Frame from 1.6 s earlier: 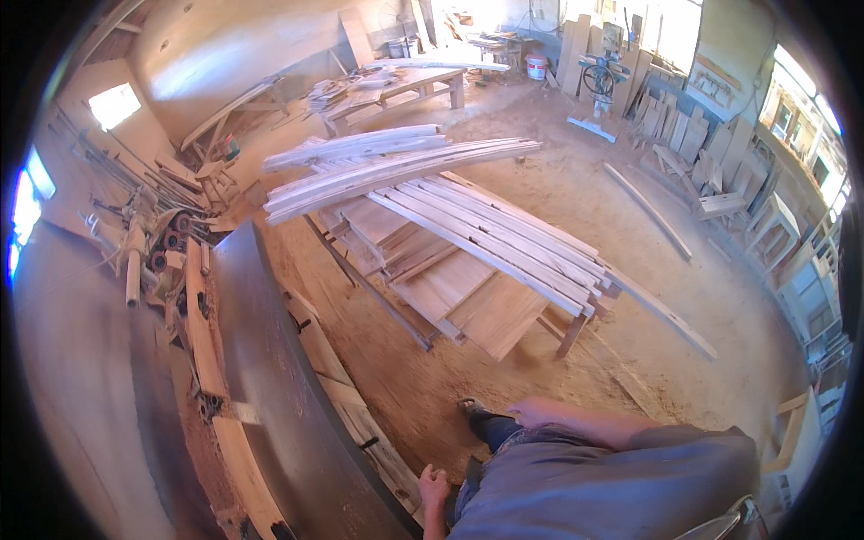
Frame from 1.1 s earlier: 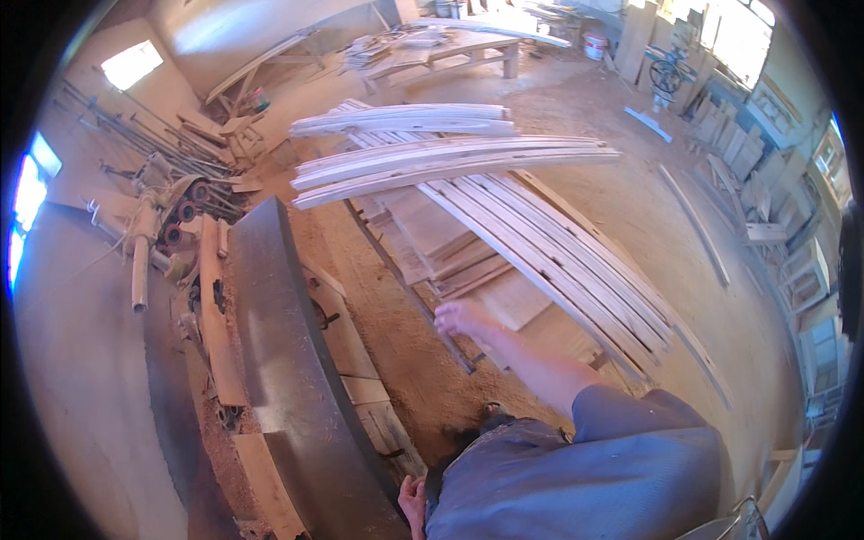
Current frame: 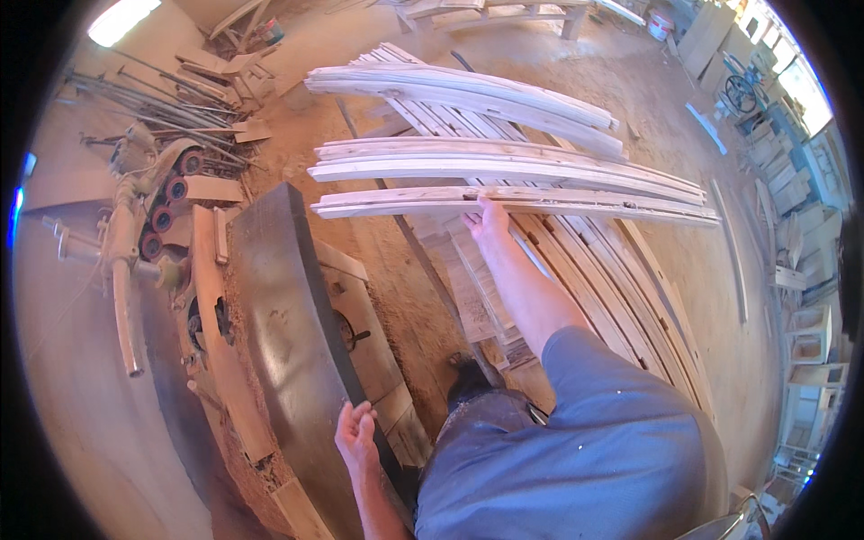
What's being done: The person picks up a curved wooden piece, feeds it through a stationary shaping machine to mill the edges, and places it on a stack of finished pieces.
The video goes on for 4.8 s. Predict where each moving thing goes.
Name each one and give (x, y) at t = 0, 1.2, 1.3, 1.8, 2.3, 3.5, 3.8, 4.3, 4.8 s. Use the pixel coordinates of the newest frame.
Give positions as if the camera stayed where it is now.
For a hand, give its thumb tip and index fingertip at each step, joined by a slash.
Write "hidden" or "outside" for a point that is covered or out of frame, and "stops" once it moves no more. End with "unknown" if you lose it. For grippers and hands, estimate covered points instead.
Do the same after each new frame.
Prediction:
long grooved wooden rail with mortises: (508, 201) (480, 302) (473, 317) (485, 278) (364, 244) (317, 433) (279, 399) (337, 363) (301, 408)
left hand: (367, 416)/(350, 402) (312, 363)/(290, 338) (297, 360)/(274, 341) (291, 401)/(282, 392) (335, 480)/(317, 474) (371, 507)/(354, 506) (325, 475)/(309, 472) (397, 449)/(378, 452) (342, 480)/(358, 501)
right hand: (481, 196)/(482, 195) (439, 330)/(428, 302) (433, 347)/(417, 303) (430, 351)/(382, 266) (363, 387)/(295, 342) (305, 363)/(283, 374) (262, 323)/(251, 329) (300, 305)/(295, 315) (293, 334)/(277, 352)

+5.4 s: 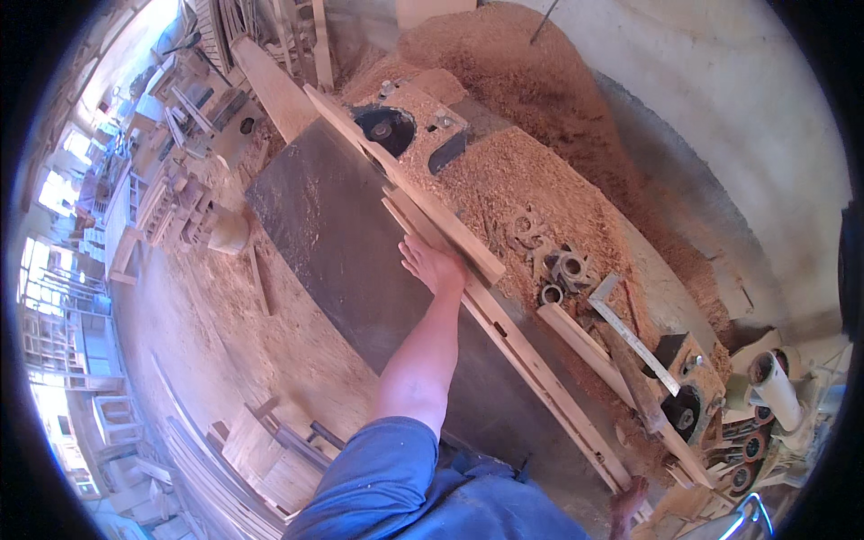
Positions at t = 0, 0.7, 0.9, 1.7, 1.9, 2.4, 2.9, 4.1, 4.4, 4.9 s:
long grooved wooden rail with mortises: (521, 354) (492, 319) (486, 312) (478, 303) (484, 301) (474, 296) (468, 290) (432, 248) (431, 240) (443, 245)
left hand: (439, 247)/(409, 237) (420, 218)/(389, 216) (416, 217)/(384, 213) (407, 207)/(379, 202) (409, 207)/(379, 202) (405, 204)/(374, 199) (394, 193)/(364, 188) (365, 161)/(340, 159) (370, 167)/(346, 167) (415, 214)/(384, 205)
right hand: (623, 495)/(636, 477) (624, 471)/(642, 448) (623, 468)/(640, 446) (640, 481)/(657, 467) (653, 478)/(664, 474) (659, 472)/(662, 472) (655, 473)/(651, 476) (643, 452)/(638, 459) (638, 436)/(639, 442) (636, 427)/(637, 432)

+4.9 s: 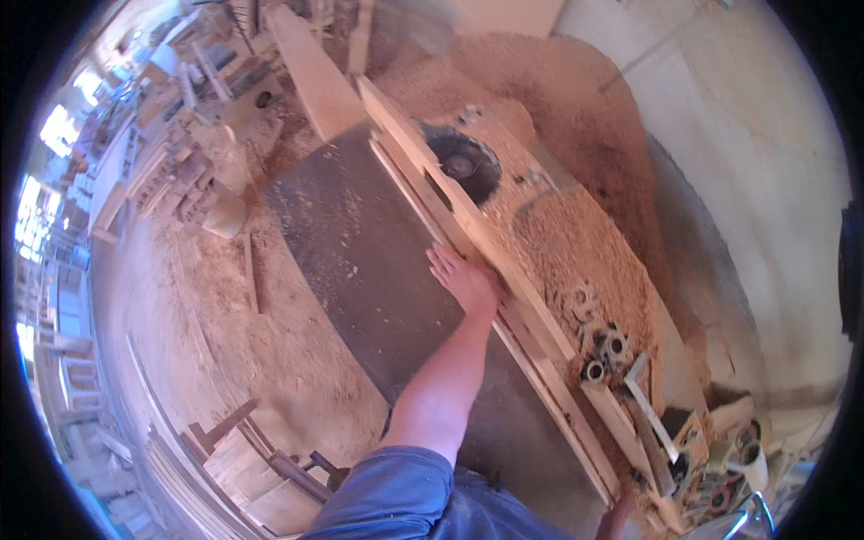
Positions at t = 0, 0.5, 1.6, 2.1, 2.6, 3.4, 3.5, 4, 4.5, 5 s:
long grooved wooden rail with mortises: (486, 294) (471, 276) (446, 241) (464, 259) (459, 261) (433, 214) (432, 210) (414, 187) (429, 204) (420, 184)
left hand: (470, 261)/(437, 245) (449, 231)/(419, 219) (423, 192)/(393, 183) (456, 245)/(425, 233) (445, 228)/(413, 213) (410, 180)/(384, 167) (411, 177)/(383, 163) (404, 163)/(371, 151) (443, 223)/(415, 214) (416, 198)/(388, 185)
right hand: (627, 479)/(626, 482) (614, 482)/(615, 483) (595, 465)/(601, 467) (573, 459)/(589, 437) (565, 446)/(583, 425) (546, 410)/(544, 403) (544, 408)/(540, 402) (534, 388)/(528, 384) (529, 384)/(526, 376) (512, 365)/(509, 356)

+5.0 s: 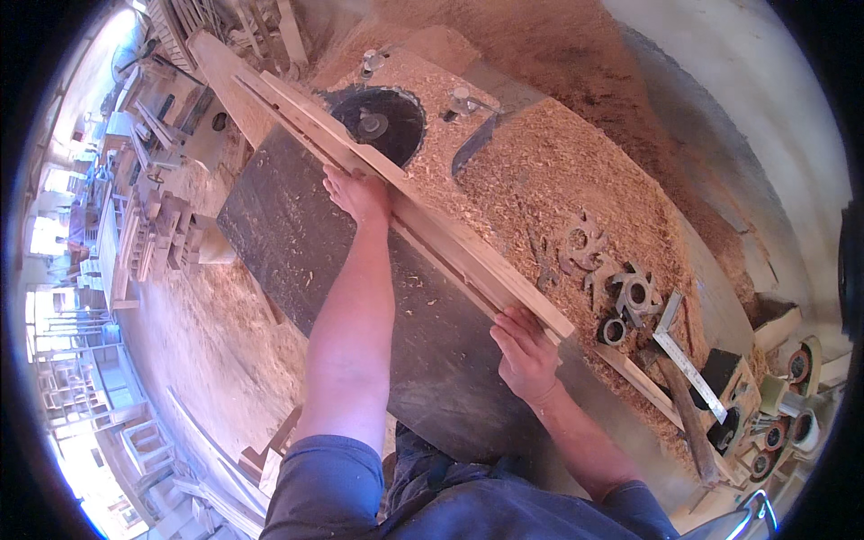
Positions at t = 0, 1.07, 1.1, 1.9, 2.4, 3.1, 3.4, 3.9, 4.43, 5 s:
long grooved wooden rail with mortises: (343, 161) (306, 134) (303, 134) (309, 135) (289, 116) (264, 100) (239, 89) (223, 99) (246, 173) (198, 139)
left hand: (357, 173)/(325, 170) (323, 136)/(295, 136) (322, 137)/(295, 136) (337, 160)/(314, 155) (316, 140)/(294, 136) (294, 114)/(274, 110) (294, 111)/(271, 111) (253, 259)/(245, 245) (287, 235)/(298, 235) (217, 181)/(223, 182)
right hand: (507, 340)/(499, 332) (450, 281)/(435, 269) (450, 280)/(434, 269) (426, 272)/(414, 255) (386, 242)/(378, 226) (343, 194)/(333, 177) (322, 157)/(308, 148) (300, 189)/(292, 157) (348, 382)/(362, 342) (235, 283)/(258, 261)

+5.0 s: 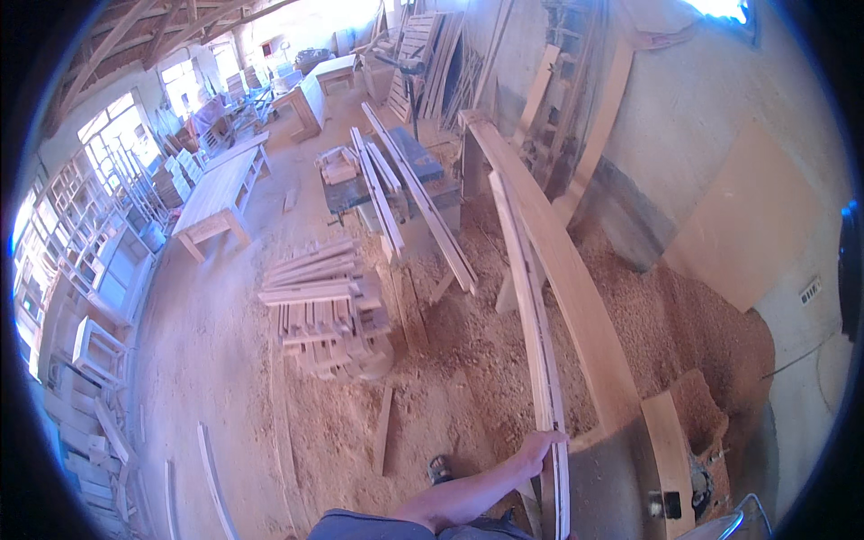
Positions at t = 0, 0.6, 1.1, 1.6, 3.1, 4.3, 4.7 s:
long grooved wooden rail with mortises: (539, 344) (459, 220) (408, 159) hidden hidden hidden hidden
left hand: (567, 437)/(567, 439) (448, 311)/(438, 312) (368, 399)/(356, 406) (391, 460)/(381, 467) outside outside unknown
right hand: (547, 539)/(560, 522) (506, 320)/(515, 309) (443, 216)/(450, 210) (378, 349)/(363, 346) outside unknown

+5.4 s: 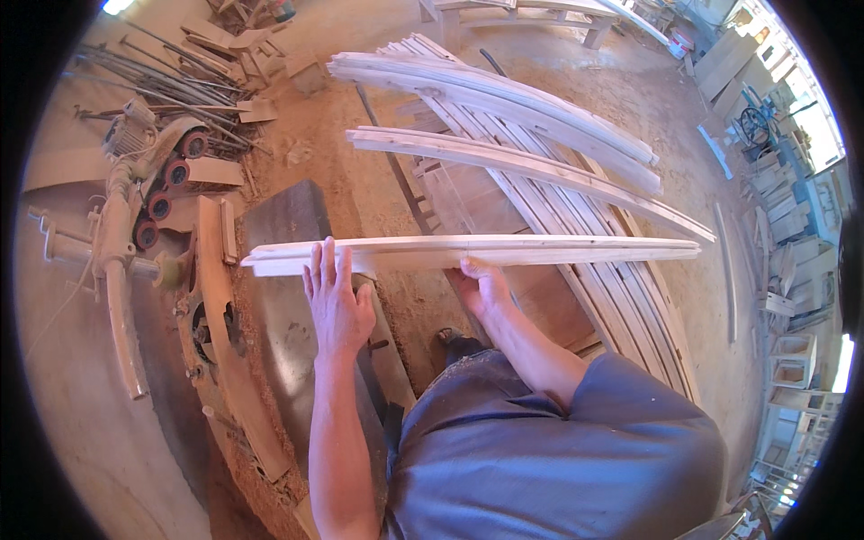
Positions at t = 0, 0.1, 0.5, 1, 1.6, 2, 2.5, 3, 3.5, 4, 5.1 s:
long grooved wooden rail with mortises: (473, 252) (460, 263) (445, 306) (316, 321) (145, 240) (293, 343) (295, 398) (274, 400) (362, 366) (300, 417) (323, 430)
left hand: (360, 287)/(344, 248) (352, 298)/(334, 260) (317, 379)/(297, 370) (301, 429)/(262, 432) (273, 403)/(232, 413) (355, 444)/(332, 454) (344, 475)/(324, 473) (318, 465)/(294, 463) (431, 433)/(402, 443) (336, 472)/(353, 494) (346, 521)/(364, 532)
right hand: (463, 259)/(460, 245) (456, 271)/(453, 254) (464, 318)/(447, 268) (321, 441)/(207, 311) (159, 270)/(96, 291) (251, 232)/(252, 230) (275, 307)/(278, 303) (262, 313)/(252, 323) (314, 303)/(311, 330) (282, 329)/(277, 351) (257, 199)/(262, 191)

